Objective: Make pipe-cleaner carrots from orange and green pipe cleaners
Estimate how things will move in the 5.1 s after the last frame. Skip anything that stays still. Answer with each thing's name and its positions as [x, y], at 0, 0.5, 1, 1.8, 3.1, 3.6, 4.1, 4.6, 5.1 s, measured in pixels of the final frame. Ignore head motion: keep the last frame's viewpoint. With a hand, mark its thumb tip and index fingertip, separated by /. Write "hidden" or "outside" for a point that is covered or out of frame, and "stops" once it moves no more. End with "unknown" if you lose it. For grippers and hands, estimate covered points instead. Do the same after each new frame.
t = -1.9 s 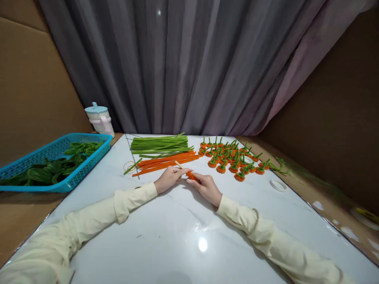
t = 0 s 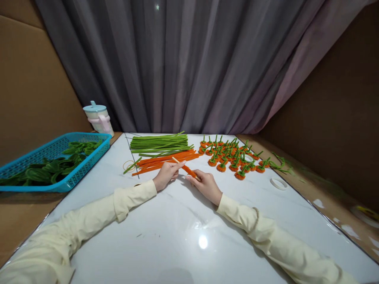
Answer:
left hand: [187, 162]/[174, 171] [186, 163]/[173, 173] [187, 164]/[174, 175] [183, 160]/[171, 172] [181, 157]/[187, 160] [183, 159]/[187, 163] [186, 163]/[187, 172] [188, 167]/[185, 177] [188, 166]/[186, 176]

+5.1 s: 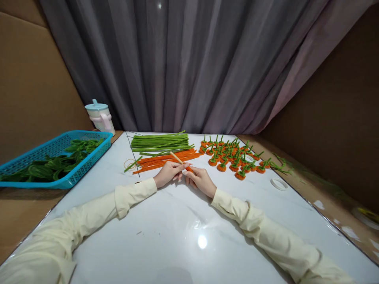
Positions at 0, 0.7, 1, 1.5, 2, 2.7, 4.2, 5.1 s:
left hand: [189, 165]/[187, 175] [189, 165]/[183, 177] [189, 164]/[183, 177] [189, 164]/[182, 176] [188, 164]/[181, 176] [187, 162]/[180, 175] [181, 154]/[187, 159] [185, 160]/[189, 166]

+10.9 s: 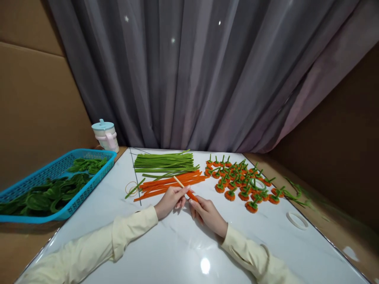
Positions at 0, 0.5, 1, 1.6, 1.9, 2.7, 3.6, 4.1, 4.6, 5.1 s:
wooden stick: [186, 189] [186, 190] [188, 191] [187, 192] [188, 192] [188, 193] [184, 189] [185, 203] [176, 206] [174, 202]
coiled orange pipe cleaner: [192, 196] [192, 197] [194, 198] [193, 197] [194, 198] [194, 199] [188, 193] [190, 205] [189, 213] [181, 205]
left hand: [190, 187]/[193, 197] [189, 187]/[194, 195] [192, 187]/[194, 197] [191, 187]/[194, 199] [192, 188]/[194, 199] [192, 190]/[195, 199] [184, 180]/[188, 186] [192, 208]/[191, 202] [195, 216]/[183, 216] [183, 207]/[183, 211]
right hand: [190, 199]/[192, 211] [191, 199]/[191, 211] [193, 199]/[190, 210] [193, 198]/[191, 210] [193, 199]/[191, 210] [193, 200]/[191, 211] [192, 198]/[192, 210] [193, 205]/[192, 217] [190, 215]/[189, 221] [189, 211]/[188, 217]

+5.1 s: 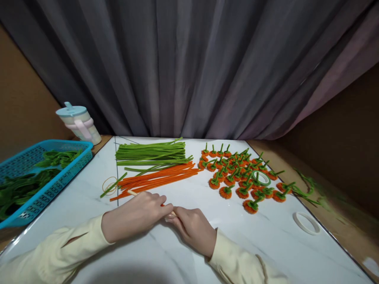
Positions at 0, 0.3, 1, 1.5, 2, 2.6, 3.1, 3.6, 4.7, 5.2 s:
wooden stick: [153, 204] [151, 204] [149, 204] [152, 207] [152, 206] [151, 204] [160, 190] [148, 205] [139, 195] [139, 195]
coiled orange pipe cleaner: [162, 207] hidden hidden hidden hidden [132, 194] [134, 172] [148, 184] [157, 212] [157, 215]
green pipe cleaner: hidden hidden hidden hidden hidden hidden hidden hidden [141, 167] [145, 88]
left hand: [163, 210]/[163, 215] [161, 210]/[161, 216] [159, 210]/[162, 215] [158, 207]/[157, 214] [149, 196]/[134, 205] [142, 190]/[126, 199] [145, 165]/[132, 174] [155, 163]/[158, 174] [153, 213]/[173, 207] [162, 215]/[166, 209]
right hand: [170, 216]/[170, 221] [170, 218]/[169, 220] [172, 218]/[170, 222] [173, 217]/[171, 221] [174, 217]/[174, 224] [175, 216]/[174, 223] [181, 204]/[179, 212] [173, 209]/[171, 211] [144, 166]/[137, 171] [144, 86]/[138, 78]

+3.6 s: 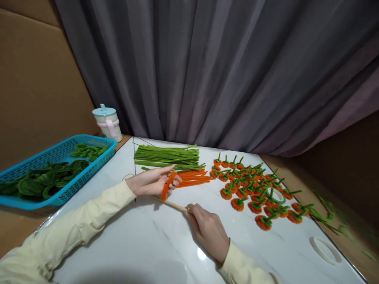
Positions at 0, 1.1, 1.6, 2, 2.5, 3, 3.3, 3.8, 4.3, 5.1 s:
wooden stick: [172, 204] [165, 194] stops
coiled orange pipe cleaner: [168, 185] [174, 213] [176, 215] [174, 207] [190, 197] [191, 192] [191, 191] [190, 191] [188, 192] [197, 199]
green pipe cleaner: hidden [159, 168] [184, 103] [196, 162] [210, 229] [219, 235] [218, 233] [220, 236] [223, 239] [225, 238]
left hand: [175, 167]/[178, 177] [171, 213]/[189, 211] [180, 216]/[185, 211] [183, 196]/[183, 201] [187, 204]/[195, 191] [194, 191]/[194, 187] [194, 190]/[192, 186] [196, 191]/[194, 188] [200, 200]/[197, 193] [196, 188]/[200, 192]
right hand: [189, 212]/[187, 214] [162, 168]/[155, 171] [184, 101]/[180, 94] unknown

